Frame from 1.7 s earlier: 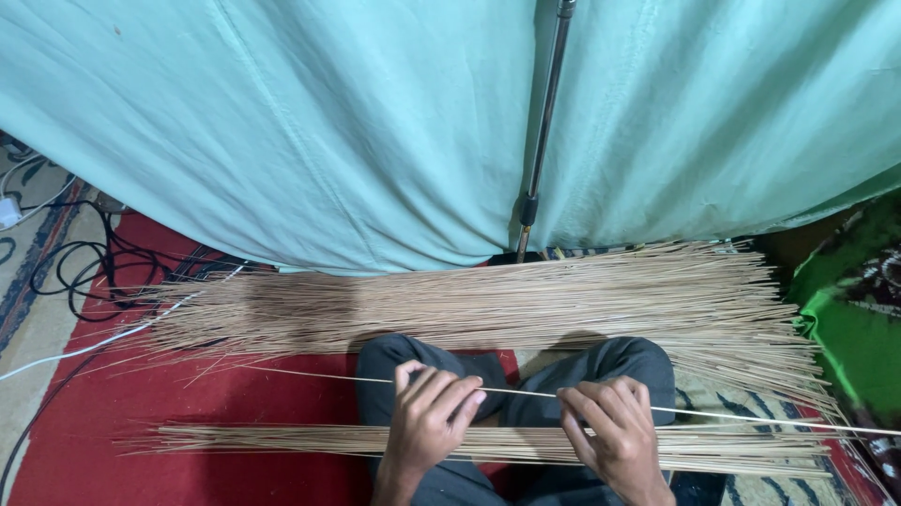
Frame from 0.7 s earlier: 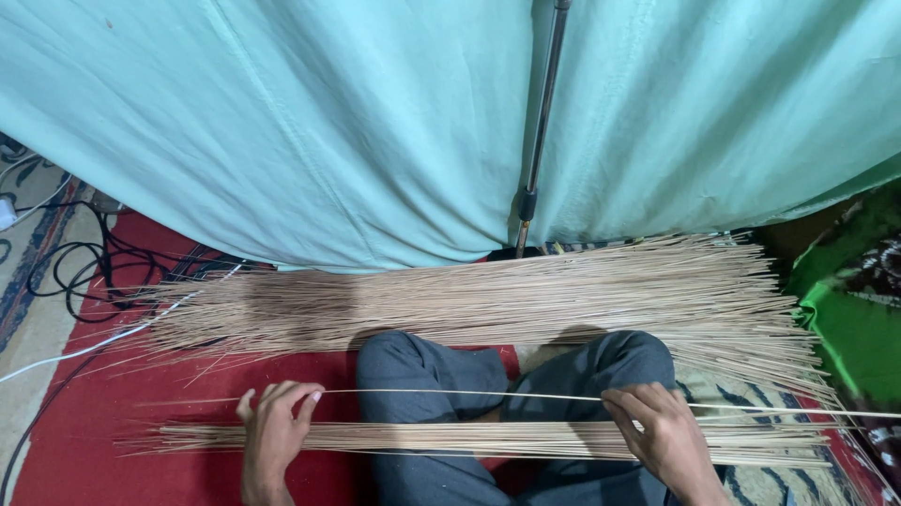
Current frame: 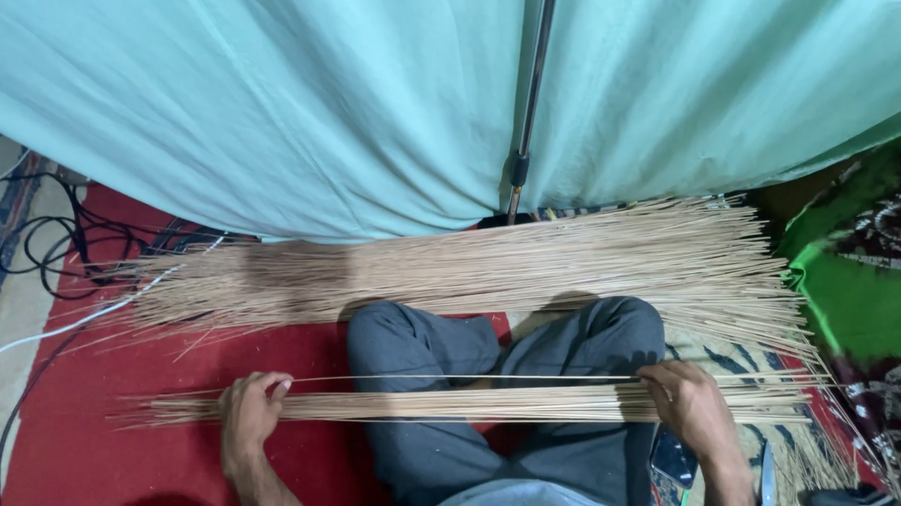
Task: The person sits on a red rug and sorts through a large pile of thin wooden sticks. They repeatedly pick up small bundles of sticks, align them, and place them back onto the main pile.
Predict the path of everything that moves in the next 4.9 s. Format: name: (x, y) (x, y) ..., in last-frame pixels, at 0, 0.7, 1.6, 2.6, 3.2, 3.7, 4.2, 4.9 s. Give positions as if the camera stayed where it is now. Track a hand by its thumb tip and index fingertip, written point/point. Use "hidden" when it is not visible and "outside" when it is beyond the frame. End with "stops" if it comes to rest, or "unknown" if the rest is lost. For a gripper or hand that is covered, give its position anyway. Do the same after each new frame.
thin wooden stick: (493, 377) (479, 400) hidden hidden hidden hidden hidden hidden
thin wooden stick: hidden hidden hidden hidden (474, 244) (472, 253) (470, 303) (484, 312)
left hand: (287, 385)/(291, 379) (294, 402)/(297, 393) (451, 330)/(448, 317) (450, 306)/(454, 305) (413, 258)/(422, 244) (249, 288)/(264, 274) (223, 305)/(245, 301) (370, 333)/(377, 312)
right hand: (646, 384)/(637, 371) (654, 398)/(643, 389) (501, 320)/(507, 315) (523, 302)/(510, 287) (562, 250)/(538, 235) (640, 233)/(634, 229) (526, 311)/(529, 290) (411, 338)/(403, 316)

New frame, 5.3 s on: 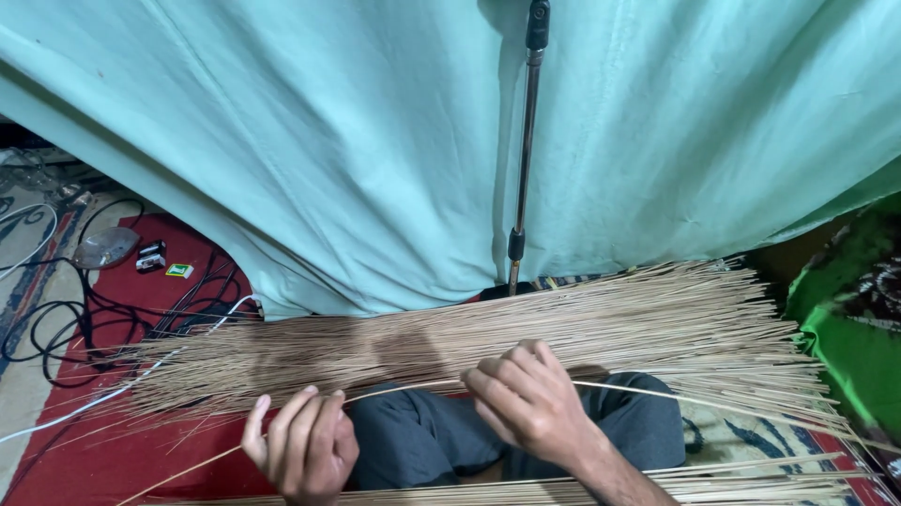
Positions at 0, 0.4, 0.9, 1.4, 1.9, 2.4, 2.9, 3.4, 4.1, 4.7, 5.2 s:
thin wooden stick: (507, 381) (507, 380) (520, 372) (521, 378) (515, 367) (493, 379) (454, 390) (426, 399) (394, 399) (368, 405) (367, 394)
left hand: (342, 414)/(342, 395) (416, 414)/(416, 390) (406, 406)/(407, 399) (472, 408)/(470, 384) (417, 397)/(418, 392) (454, 397)/(452, 381) (448, 393)/(446, 389) (487, 390)/(482, 378) (445, 385)/(438, 390) (500, 382)/(495, 383) (481, 379)/(478, 372)
right hand: (471, 391)/(468, 372) (472, 399)/(470, 379) (508, 388)/(508, 369) (493, 397)/(489, 380) (543, 371)/(544, 355) (525, 378)/(525, 364) (539, 378)/(537, 362) (526, 380)/(526, 367) (562, 366)/(564, 354) (528, 389)/(524, 372) (568, 372)/(567, 357)

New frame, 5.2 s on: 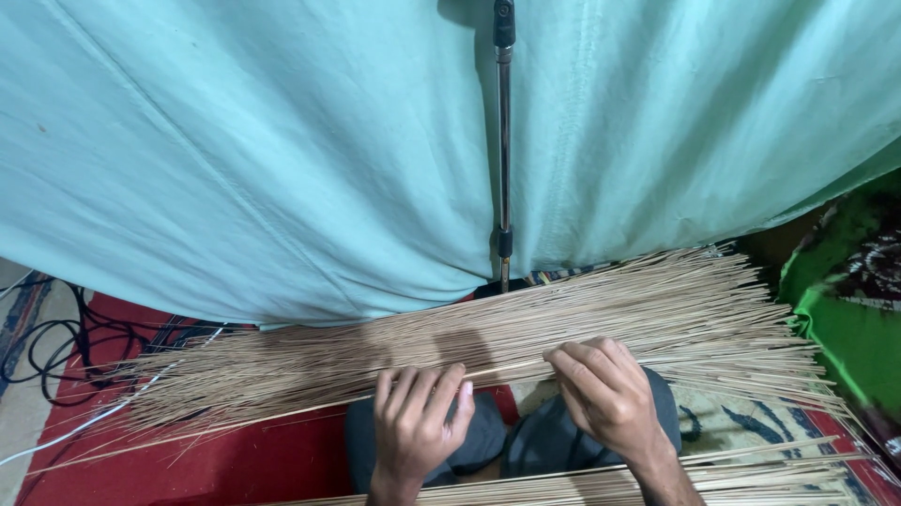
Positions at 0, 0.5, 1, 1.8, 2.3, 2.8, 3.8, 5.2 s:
thin wooden stick: (352, 401) (359, 393) (386, 387) (437, 389) (470, 367) (506, 375) (519, 381) (522, 365)
left hand: (465, 380)/(463, 373) (444, 372)/(446, 376) (452, 374)/(454, 372) (472, 379)/(475, 380) (427, 374)/(432, 372) (467, 381)/(471, 380) (458, 387)/(461, 388) (392, 387)/(397, 390)
right hand: (553, 368)/(551, 353) (583, 352)/(584, 338) (559, 369)/(557, 354) (549, 381)/(548, 367) (591, 362)/(595, 347) (540, 384)/(539, 369) (525, 386)/(523, 376) (544, 371)/(546, 359)

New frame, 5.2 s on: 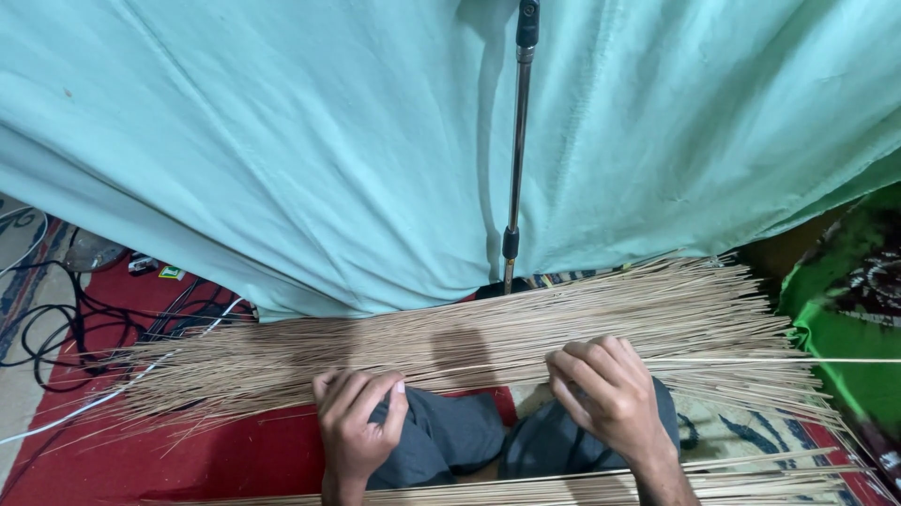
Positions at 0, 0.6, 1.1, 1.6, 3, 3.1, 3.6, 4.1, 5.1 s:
thin wooden stick: (528, 363) (534, 384) (531, 380) (531, 386) (521, 375) (522, 371) (521, 383) (523, 373) (499, 383)
left hand: (398, 379)/(402, 382) (424, 388)/(428, 393) (390, 386)/(395, 392) (381, 393)/(386, 387) (334, 391)/(346, 391) (316, 395)/(329, 393) (387, 401)/(396, 402) (371, 400)/(381, 394) (430, 395)/(434, 387)
right hand: (550, 369)/(552, 357) (498, 394)/(498, 380) (509, 388)/(509, 374) (482, 397)/(482, 382) (510, 388)/(511, 371) (521, 380)/(521, 370) (497, 398)/(495, 381) (530, 380)/(530, 368) (534, 387)/(537, 371)

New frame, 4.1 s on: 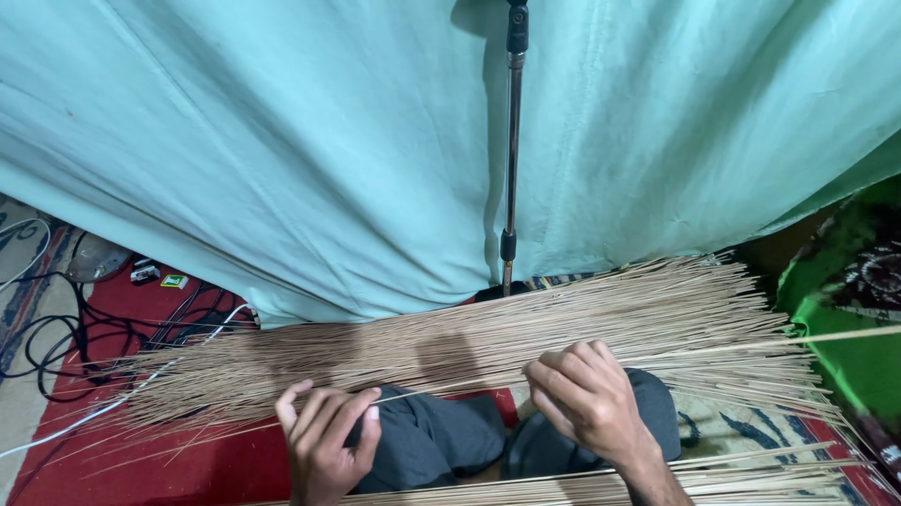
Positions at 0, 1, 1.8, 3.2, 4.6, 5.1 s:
thin wooden stick: (521, 374) (497, 385) (495, 383) (485, 386) (461, 389) (471, 394)
left hand: (371, 404)/(381, 398) (429, 398)/(434, 390) (444, 396)/(445, 387) (482, 385)/(487, 387) (447, 389)/(445, 392) (401, 407)/(400, 406)
right hand: (529, 381)/(528, 369) (533, 388)/(536, 371) (549, 379)/(547, 365) (554, 386)/(554, 370) (597, 381)/(592, 362) (688, 378)/(690, 361)

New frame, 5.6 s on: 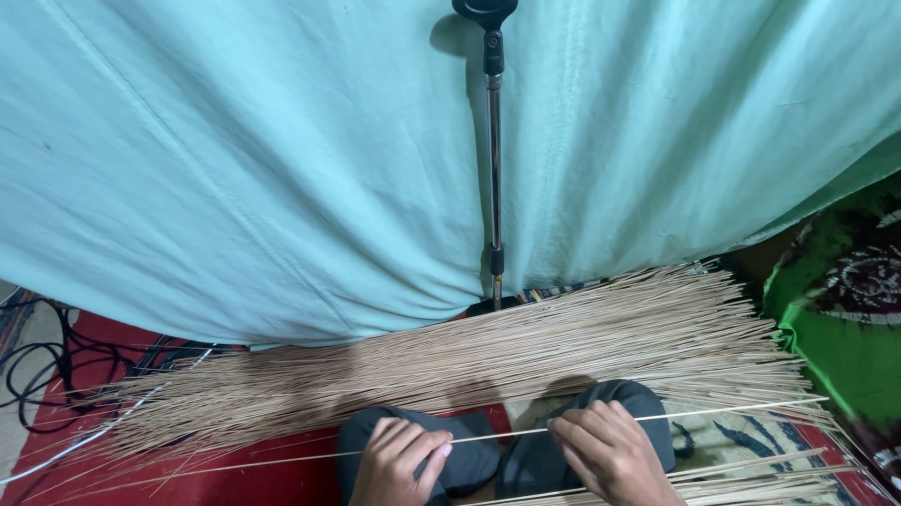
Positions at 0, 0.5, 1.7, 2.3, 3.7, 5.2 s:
thin wooden stick: (472, 439) (500, 474) (517, 486) (517, 491) hidden hidden
left hand: (448, 440)/(449, 440) (386, 485)/(384, 486) (344, 499)/outside outside (461, 378)/(468, 367) (266, 420)/(281, 411)
right hand: (555, 444)/(552, 421) (653, 471)/(640, 472) (689, 477)/(676, 474) (676, 466)/(655, 454) (509, 372)/(500, 355) (545, 379)/(537, 356)

